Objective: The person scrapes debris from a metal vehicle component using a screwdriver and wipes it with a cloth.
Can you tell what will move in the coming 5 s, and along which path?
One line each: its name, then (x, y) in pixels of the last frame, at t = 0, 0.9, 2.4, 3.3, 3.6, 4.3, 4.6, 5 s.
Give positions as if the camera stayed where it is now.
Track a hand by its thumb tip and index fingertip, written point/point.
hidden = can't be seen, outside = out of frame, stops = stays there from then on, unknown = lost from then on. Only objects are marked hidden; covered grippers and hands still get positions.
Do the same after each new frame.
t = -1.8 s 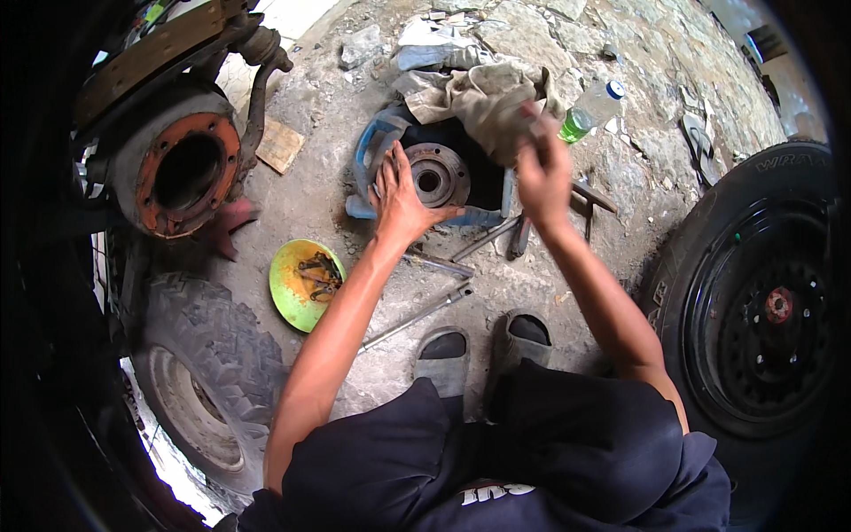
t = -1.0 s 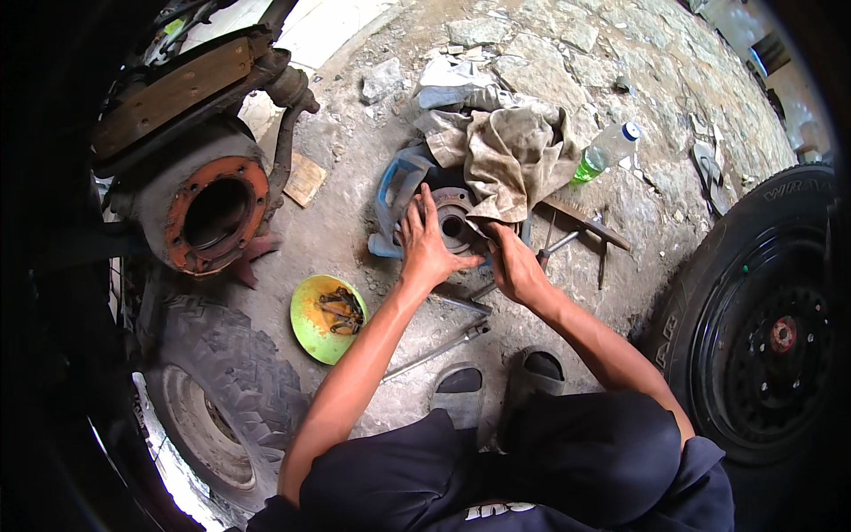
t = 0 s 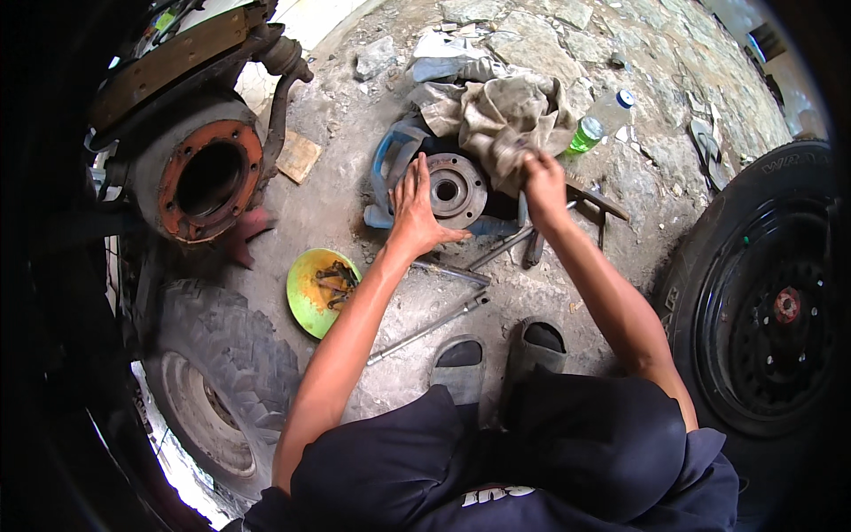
dirty beige cloth: (507, 122) (505, 125) (536, 119) (529, 125) (520, 129) (517, 130) (510, 135) (509, 137)
left hand: (467, 234)/(420, 152) (471, 236)/(417, 156) (477, 235)/(422, 158) (439, 188)/(425, 161) (458, 233)/(420, 156) (446, 215)/(420, 149) (452, 243)/(431, 151) (463, 238)/(435, 146)
right hand: (528, 155)/(521, 146) (524, 168)/(518, 155) (624, 121)/(614, 112) (605, 133)/(589, 126) (584, 144)/(566, 137) (527, 174)/(519, 182) (489, 243)/(479, 226) (492, 244)/(478, 228)

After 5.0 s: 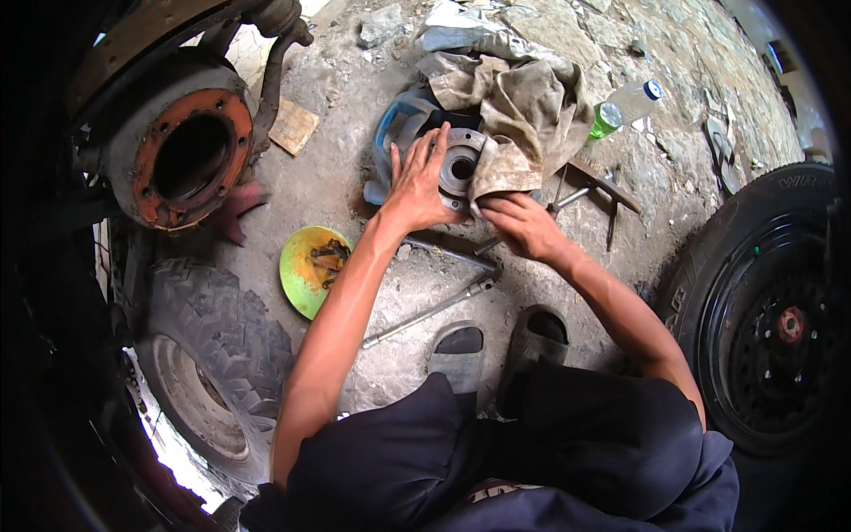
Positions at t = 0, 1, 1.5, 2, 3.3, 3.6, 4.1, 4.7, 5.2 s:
dirty beige cloth: (523, 116) (552, 77) (531, 55) stops
round metal flanged hub: (461, 169) (488, 157) (447, 165) (448, 166) hidden (450, 164) stops
wooden wire brush: (600, 185) (600, 185) (600, 185) (600, 185) (600, 185) (600, 185) (584, 194) (601, 173) (602, 181)
small thin-handled brush: (612, 226) (612, 226) (612, 226) (612, 226) (612, 226) (617, 219) (635, 251) (643, 221) (537, 175)
left hand: (466, 219)/(441, 120) (496, 189)/(461, 134) (432, 196)/(426, 138) (438, 194)/(425, 135) unknown
right hand: (497, 228)/(483, 209) (571, 5)/(555, 20) (522, 85)/(531, 73) (480, 183)/(479, 197) (619, 201)/(623, 203) (605, 210)/(616, 214) (608, 232)/(620, 240) (627, 217)/(636, 215) (540, 190)/(537, 188)

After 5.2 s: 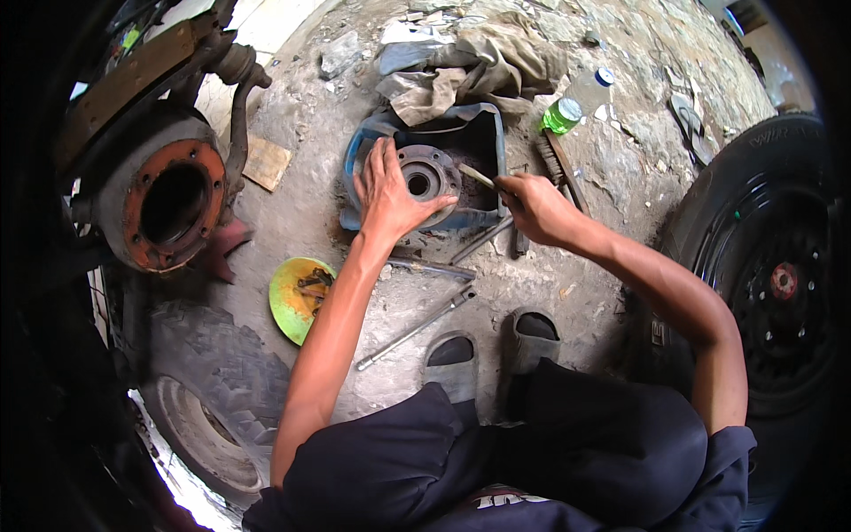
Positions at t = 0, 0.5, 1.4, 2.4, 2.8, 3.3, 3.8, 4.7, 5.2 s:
small thin-handled brush: (487, 181) (472, 195) (468, 176) (457, 182) (455, 176) (458, 181) (455, 191) (456, 186) (483, 171)
left hand: (452, 201)/(385, 140) (439, 218)/(391, 145) (445, 205)/(389, 149) (443, 203)/(384, 152) (442, 204)/(385, 151) (439, 205)/(382, 152) (438, 202)/(379, 154) (438, 200)/(377, 158) (435, 207)/(386, 149)
right hand: (504, 194)/(502, 193) (507, 233)/(488, 196) (494, 213)/(484, 183) (478, 219)/(475, 187) (481, 212)/(471, 180) (491, 217)/(479, 192) (483, 240)/(470, 191) (477, 235)/(468, 190) (489, 186)/(493, 184)

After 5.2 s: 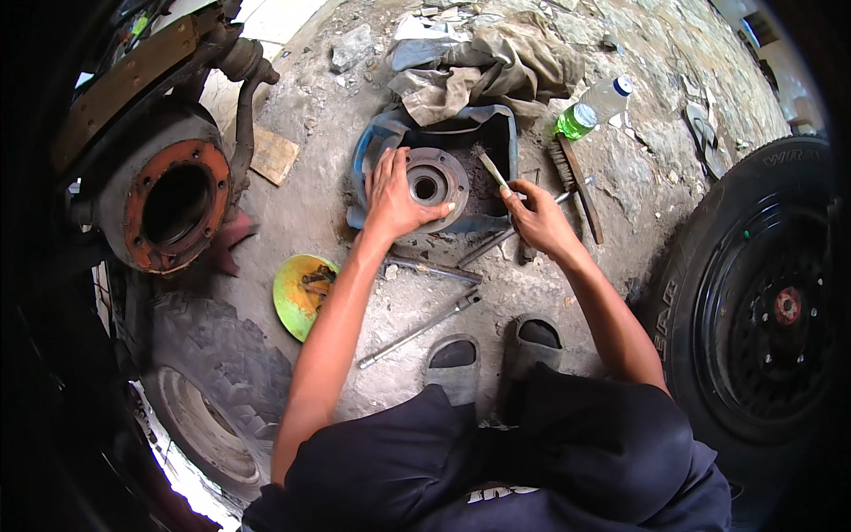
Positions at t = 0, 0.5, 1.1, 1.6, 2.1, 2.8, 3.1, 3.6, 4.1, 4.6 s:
small thin-handled brush: (499, 178) (505, 178) (506, 181) (509, 179) (506, 196) (508, 189) (508, 189) (506, 191) (507, 188) (506, 204)
left hand: (447, 208)/(400, 146) (439, 212)/(415, 140) (438, 197)/(417, 152) (437, 173)/(398, 145) (438, 174)/(401, 148) (443, 171)/(403, 147) (444, 171)/(405, 147) (439, 170)/(402, 148) stops
right hand: (502, 190)/(507, 188) (513, 187)/(509, 177) (486, 187)/(485, 180) (483, 184)/(488, 180) (476, 203)/(482, 200) (479, 198)/(481, 194) (477, 196)/(485, 193) (471, 200)/(480, 195) (476, 192)/(483, 188) (473, 205)/(481, 199)

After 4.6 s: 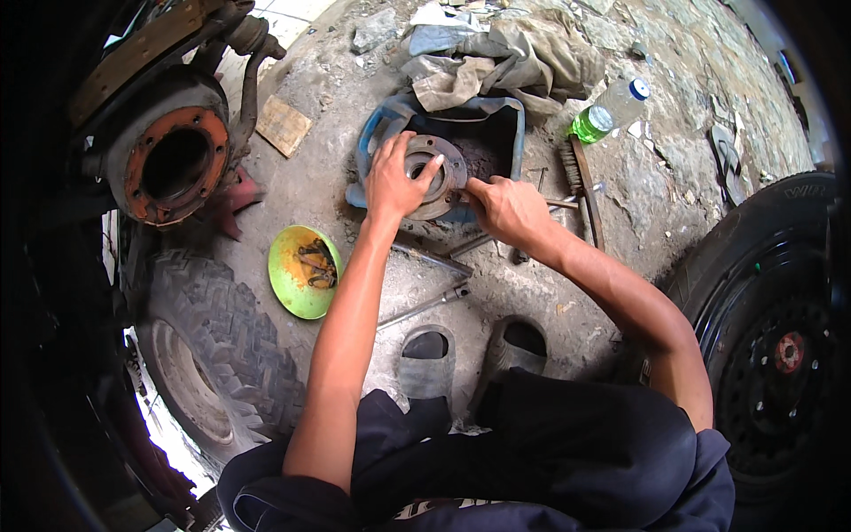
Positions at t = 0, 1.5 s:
small thin-handled brush: (505, 198) (475, 197)
right hand: (471, 195)/(480, 190) (486, 211)/(479, 199)

